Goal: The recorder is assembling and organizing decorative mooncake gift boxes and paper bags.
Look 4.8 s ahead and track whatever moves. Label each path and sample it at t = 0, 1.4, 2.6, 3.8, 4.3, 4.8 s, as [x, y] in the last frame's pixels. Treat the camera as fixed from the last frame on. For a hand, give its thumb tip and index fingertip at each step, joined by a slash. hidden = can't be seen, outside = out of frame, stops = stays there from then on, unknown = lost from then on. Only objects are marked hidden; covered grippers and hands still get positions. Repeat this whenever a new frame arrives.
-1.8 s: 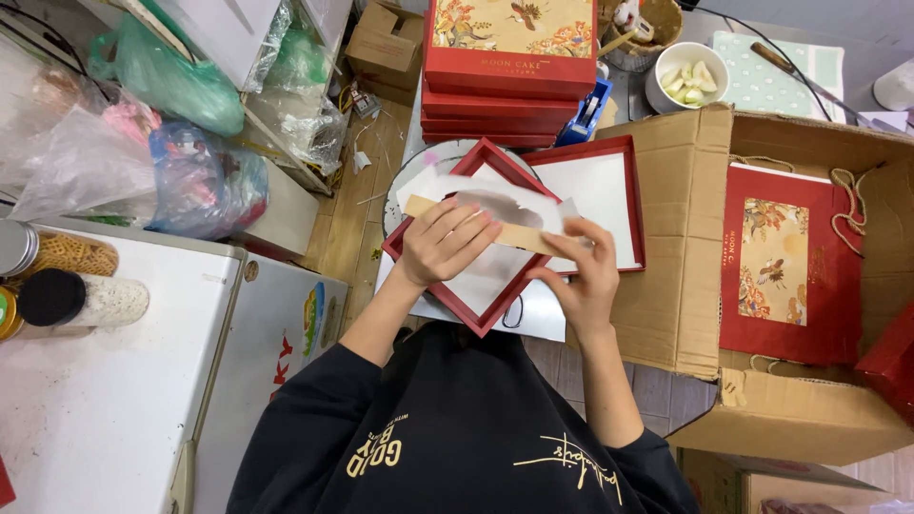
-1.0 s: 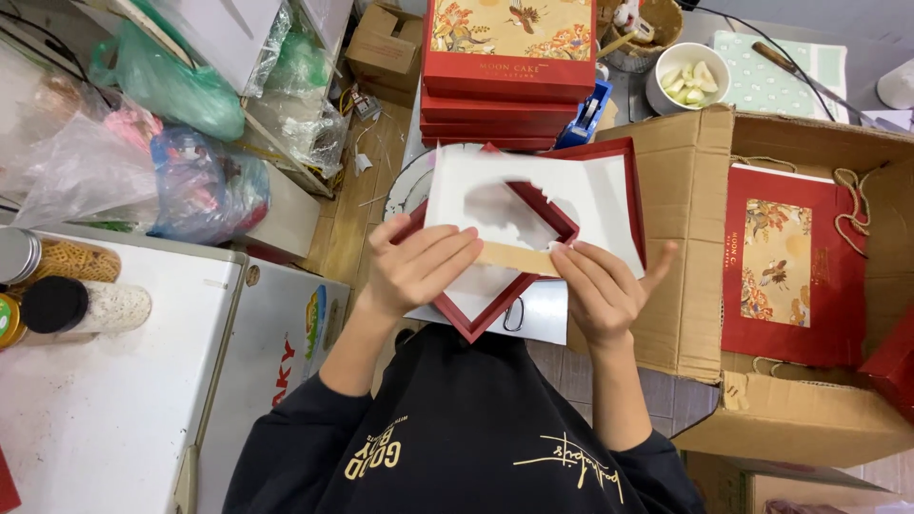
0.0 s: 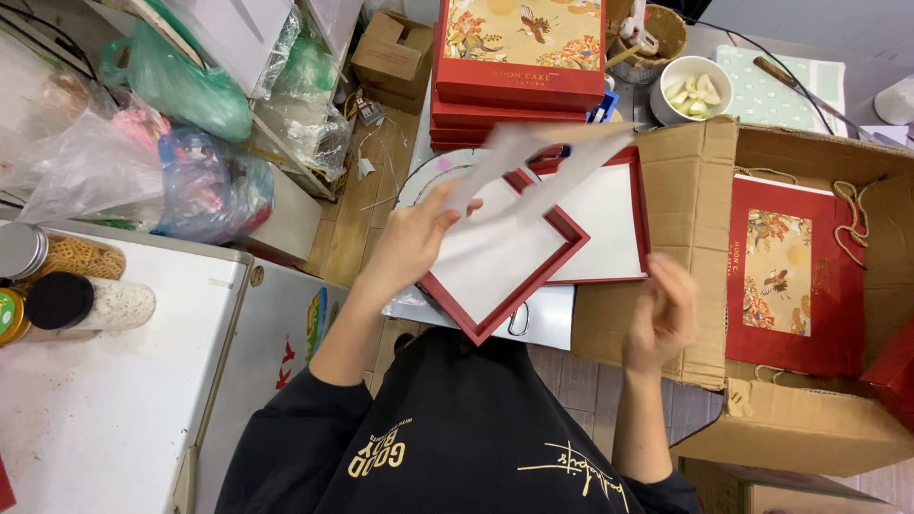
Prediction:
floral paper insert with round cutout: [528, 174] [504, 207] [486, 238] [475, 245] [485, 232] [478, 224]
red gift box base: [493, 250] [493, 250] [489, 227] [470, 238] [475, 224] [476, 220]
red mooncake box lid with white interior: [596, 217] [596, 217] [596, 217] [585, 216] [764, 206] [767, 246]
left hand: [462, 218]/[472, 185] [478, 303]/[489, 295] [437, 280]/[424, 243] [455, 200]/[450, 193] [440, 204]/[421, 193] [437, 215]/[419, 205]
right hand: [643, 283]/[651, 265] [531, 300]/[580, 236] [503, 307]/[526, 250] [580, 276]/[581, 274] [697, 272]/[687, 267] [574, 263]/[581, 250]

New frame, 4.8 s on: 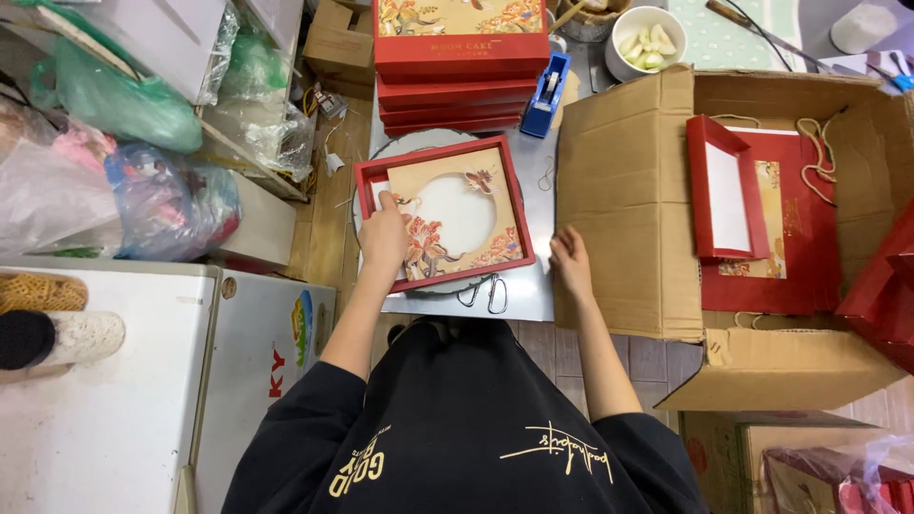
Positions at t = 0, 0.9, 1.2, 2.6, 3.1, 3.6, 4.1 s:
floral paper insert with round cutout: [448, 217] [449, 220] [449, 221] [443, 232] [446, 226] [460, 226] [361, 219]
red gift box base: [443, 214] [439, 218] [438, 219] [431, 227] [435, 222] [451, 224] [354, 216]
red mooncake box lid with white interior: [728, 193] [728, 193] [728, 193] [766, 198] outside [759, 134] [686, 145]
stack of flat red mooncake box sheets: [774, 228] [774, 228] [774, 228] [839, 218] outside [720, 83] [613, 109]
left hand: [406, 214]/[386, 206] [404, 213]/[387, 206] [403, 215]/[386, 206] [401, 215]/[385, 208] [403, 211]/[388, 203] [406, 213]/[387, 188] [292, 253]/[287, 250]
right hand: [552, 243]/[558, 229] [687, 267]/[706, 244] [673, 261]/[685, 227] [717, 276]/[713, 232] [885, 256]/[897, 245] [712, 260]/[712, 235] [675, 266]/[678, 238]

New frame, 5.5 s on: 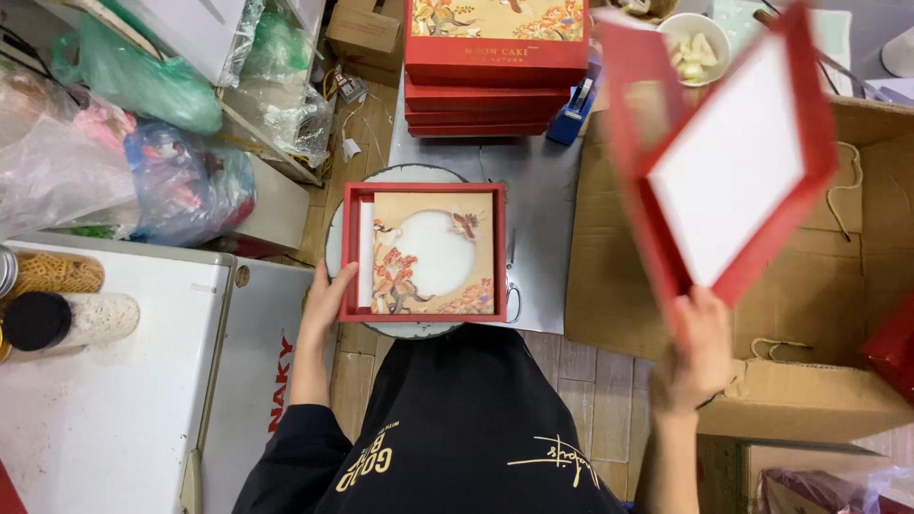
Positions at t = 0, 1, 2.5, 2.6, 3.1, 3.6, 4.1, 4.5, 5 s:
red mooncake box lid with white interior: [735, 160] [415, 236] [418, 230] [421, 228] [434, 231] [433, 240] [443, 253] [457, 250] [450, 229]
stack of flat red mooncake box sheets: [650, 150] [403, 238] [411, 230] [416, 227] [428, 227] [428, 234] [423, 251] [431, 252] [425, 231]
large open cardboard carton: [778, 264] [783, 225] [818, 235] [814, 239] [768, 242] [770, 244] [773, 248] [779, 241] [773, 247]
left hand: [352, 265]/[331, 254] [345, 286]/[354, 262] [259, 252]/[303, 224] [258, 255]/[306, 227] [223, 287]/[296, 250] [227, 276]/[300, 239] [249, 263]/[310, 236] [279, 266]/[325, 244] [308, 259]/[328, 244]
right hand: [675, 319]/[684, 298] [655, 332]/[646, 300] [751, 332]/[757, 334] [750, 330]/[750, 335] [663, 325]/[665, 297] [661, 301]/[750, 282] [692, 304]/[733, 301] [702, 311]/[738, 306] [694, 316]/[742, 301]

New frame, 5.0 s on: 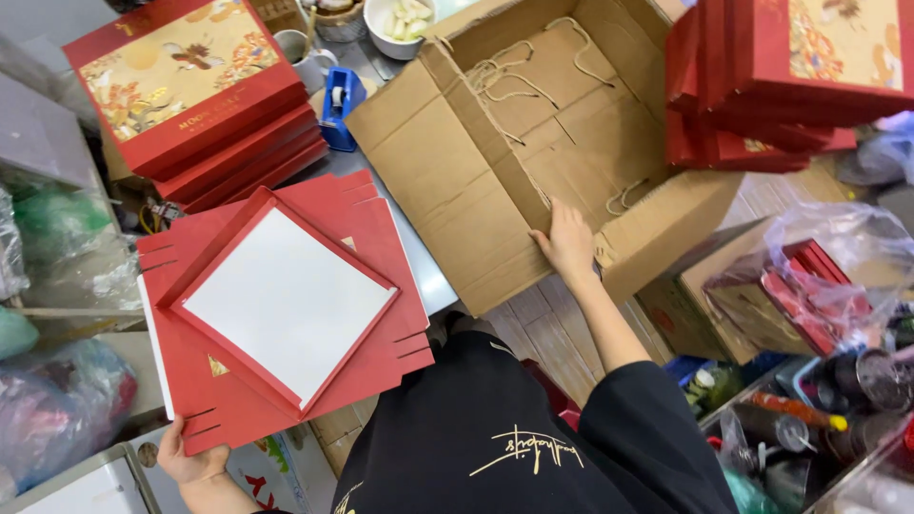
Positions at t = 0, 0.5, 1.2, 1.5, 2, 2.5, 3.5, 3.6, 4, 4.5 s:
red mooncake box lid with white interior: [280, 303] [279, 293] [194, 372] [237, 272] [183, 246] outside stops
stack of flat red mooncake box sheets: [284, 310] [296, 289] [329, 253] [312, 263] [301, 297] [272, 316] [285, 309] [271, 307] [258, 342] [223, 288]
large open cardboard carton: [554, 140] [536, 156] stops
left hand: [174, 417]/[190, 388] [160, 411]/[206, 371] [204, 453]/[207, 435] [239, 419]/[223, 404] [201, 435]/[192, 434] [204, 466]/[180, 455] [212, 427]/[204, 408] [155, 459]/[150, 437] [134, 501]/[151, 469] outside/[104, 494]
right hand: [533, 233]/[555, 199] [439, 290]/[432, 267] [406, 215]/[416, 209] [437, 203]/[439, 196] [422, 172]/[429, 148] [265, 262]/[238, 215] [290, 350]/[320, 332] [290, 329]/[325, 319] [292, 317]/[296, 313] [295, 428]/[265, 424]

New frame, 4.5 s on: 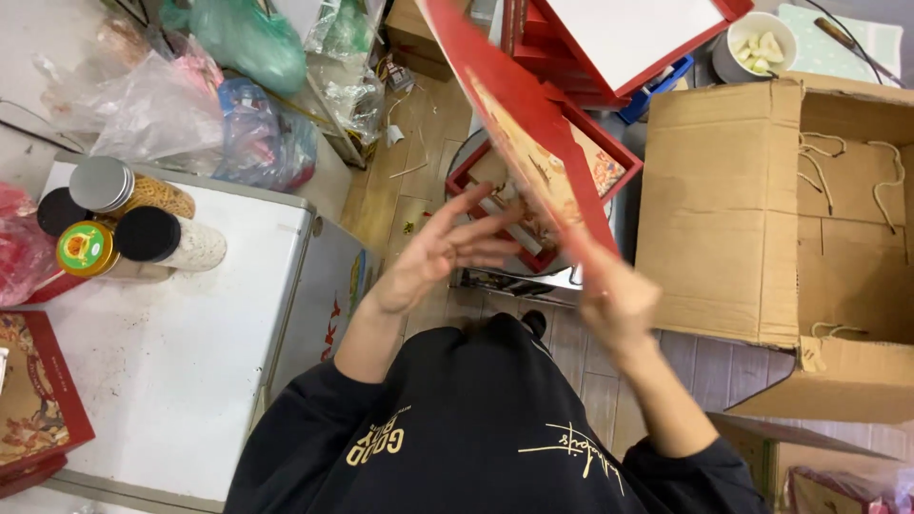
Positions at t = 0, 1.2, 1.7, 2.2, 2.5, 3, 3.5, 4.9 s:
floral paper insert with round cutout: [578, 168] [578, 168] [578, 168] [578, 168] [578, 168] [578, 168] [439, 175] [422, 211]
red gift box base: [543, 178] [543, 178] [543, 178] [543, 178] [543, 178] [543, 178] [505, 145] [486, 187]
stack of flat red mooncake box sheets: [521, 136] [532, 106] [531, 128] [606, 110] [654, 127] [603, 103] outside [821, 227]
left hand: [442, 263]/[485, 189] [426, 157]/[365, 124] [442, 178]/[410, 157] [459, 168]/[453, 150] [481, 153]/[468, 105] [466, 162]/[434, 127] [503, 155]/[485, 118] [438, 200]/[417, 174]

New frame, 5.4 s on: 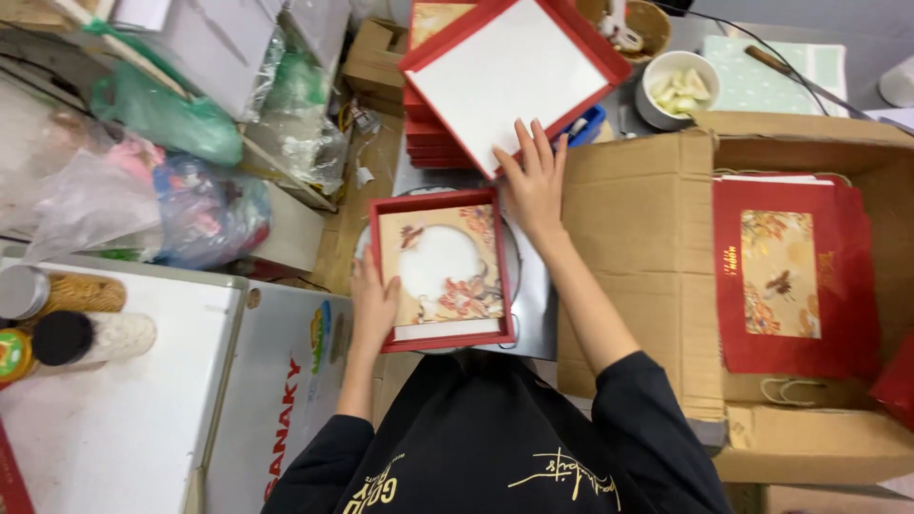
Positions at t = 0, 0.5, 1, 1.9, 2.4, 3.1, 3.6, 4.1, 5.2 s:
floral paper insert with round cutout: [440, 266] [413, 292] hidden hidden hidden hidden hidden hidden hidden
red gift box base: [441, 270] [405, 281] [413, 287] [401, 295] [401, 295] [423, 292] [424, 274] [343, 240] [138, 438]
red mooncake box lid with white interior: [511, 79] [561, 170] [453, 282] [444, 294] [428, 288] [439, 286] [439, 268] [357, 231] [132, 437]
left hand: [400, 278]/[363, 245] [343, 265]/[344, 234] [378, 249]/[363, 215] [414, 244]/[391, 203] [464, 293]/[453, 240] [398, 266]/[383, 237] [349, 245]/[374, 249] [271, 279]/[309, 273] [84, 508]/outside
right hand: [508, 173]/[499, 149] [659, 185]/[701, 142] [493, 207]/[509, 183] [481, 216]/[484, 195] [470, 231]/[480, 210] [505, 280]/[523, 293] [503, 317]/[507, 300] [441, 266]/[455, 236] [332, 350]/[319, 338]

